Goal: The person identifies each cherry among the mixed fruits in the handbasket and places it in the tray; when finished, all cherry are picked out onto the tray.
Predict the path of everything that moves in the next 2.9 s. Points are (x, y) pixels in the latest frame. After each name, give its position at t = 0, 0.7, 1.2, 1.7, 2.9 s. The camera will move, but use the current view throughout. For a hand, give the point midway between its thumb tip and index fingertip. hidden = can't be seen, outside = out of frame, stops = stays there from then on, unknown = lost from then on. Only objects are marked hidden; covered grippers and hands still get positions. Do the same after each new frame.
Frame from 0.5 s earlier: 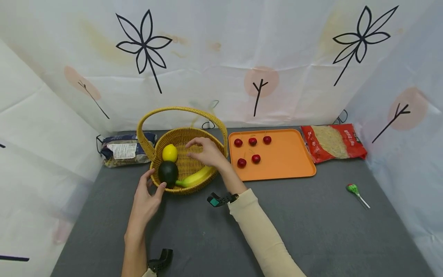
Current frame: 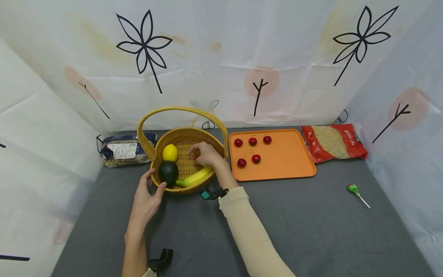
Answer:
red cherry: (197, 160) (187, 160) (187, 157) (221, 159) hidden
right hand: (189, 159) (182, 162) (183, 159) (217, 161) unknown

